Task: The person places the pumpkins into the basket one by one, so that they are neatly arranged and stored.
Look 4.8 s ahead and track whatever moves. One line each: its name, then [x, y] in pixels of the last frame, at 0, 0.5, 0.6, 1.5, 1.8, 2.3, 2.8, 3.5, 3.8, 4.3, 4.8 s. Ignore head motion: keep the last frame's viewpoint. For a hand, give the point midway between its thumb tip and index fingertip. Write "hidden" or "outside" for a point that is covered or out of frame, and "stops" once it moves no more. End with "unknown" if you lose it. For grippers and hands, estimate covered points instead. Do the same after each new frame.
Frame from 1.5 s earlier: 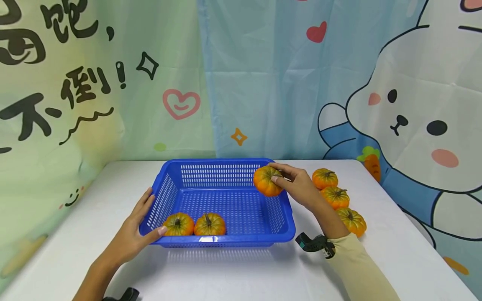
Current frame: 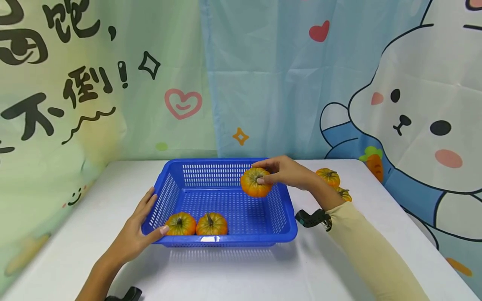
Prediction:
small orange pumpkin: [256, 183] [253, 184] [253, 187] [244, 197] [242, 202] [240, 208] [242, 217] [244, 223] stops
right hand: [260, 173] [257, 176] [256, 179] [247, 190] [244, 194] [242, 199] [245, 203] [250, 209] [248, 208] [246, 199] [242, 187]

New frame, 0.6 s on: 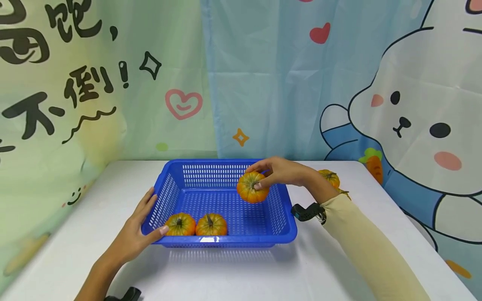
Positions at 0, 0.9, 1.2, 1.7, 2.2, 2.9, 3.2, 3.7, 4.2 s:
small orange pumpkin: [253, 187] [244, 198] [242, 203] [239, 208] [242, 218] [244, 224] stops
right hand: [255, 180] [247, 190] [244, 195] [242, 200] [244, 204] [249, 209] [248, 208] [245, 200] [242, 187]

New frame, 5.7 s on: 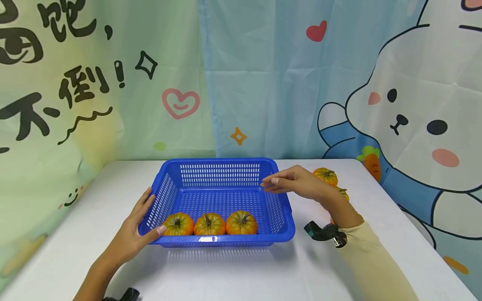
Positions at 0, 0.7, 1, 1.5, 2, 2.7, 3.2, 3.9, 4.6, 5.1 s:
small orange pumpkin: [348, 223] [348, 223] [348, 223] [348, 223] [348, 223] [348, 223] [348, 223] [341, 224] [337, 221] [325, 219]
right hand: [272, 182] [283, 187] [290, 188] [308, 193] [341, 200] [366, 197] [354, 204] [346, 210] [345, 208] [332, 205]

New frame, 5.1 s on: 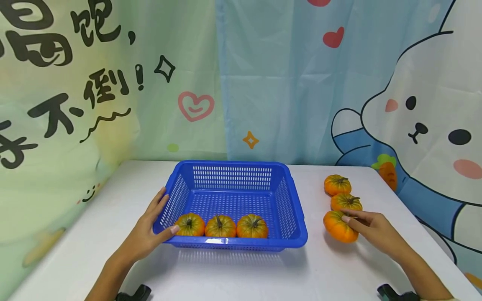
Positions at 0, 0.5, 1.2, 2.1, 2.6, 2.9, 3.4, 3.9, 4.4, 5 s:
small orange pumpkin: [341, 227] [330, 220] [327, 211] [308, 198] [294, 190] [282, 182] [267, 178] [248, 177] [232, 180] [209, 187]
right hand: [345, 213] [334, 207] [331, 198] [313, 186] [299, 178] [287, 170] [272, 166] [251, 166] [234, 170] [211, 176]

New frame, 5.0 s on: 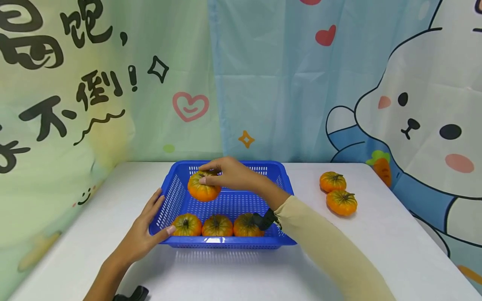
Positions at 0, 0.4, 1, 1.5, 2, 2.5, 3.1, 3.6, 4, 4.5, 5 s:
small orange pumpkin: [204, 186] [197, 187] [197, 192] [191, 202] stops
right hand: [207, 176] [199, 177] [198, 184] [197, 192] [201, 192] [202, 193] [207, 185] [210, 171] [214, 163] [232, 156] [251, 154]

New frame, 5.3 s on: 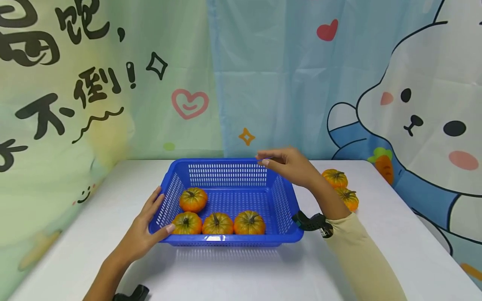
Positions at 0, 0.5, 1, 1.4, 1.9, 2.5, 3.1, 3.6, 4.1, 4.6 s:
small orange pumpkin: [347, 200] [347, 200] [347, 200] [347, 200] [347, 200] [347, 200] [347, 200] [342, 201] [339, 205] [336, 205]
right hand: [266, 158] [280, 173] [291, 184] [306, 180] [329, 182] [353, 176] [355, 181] [350, 191] [346, 194] [341, 194]

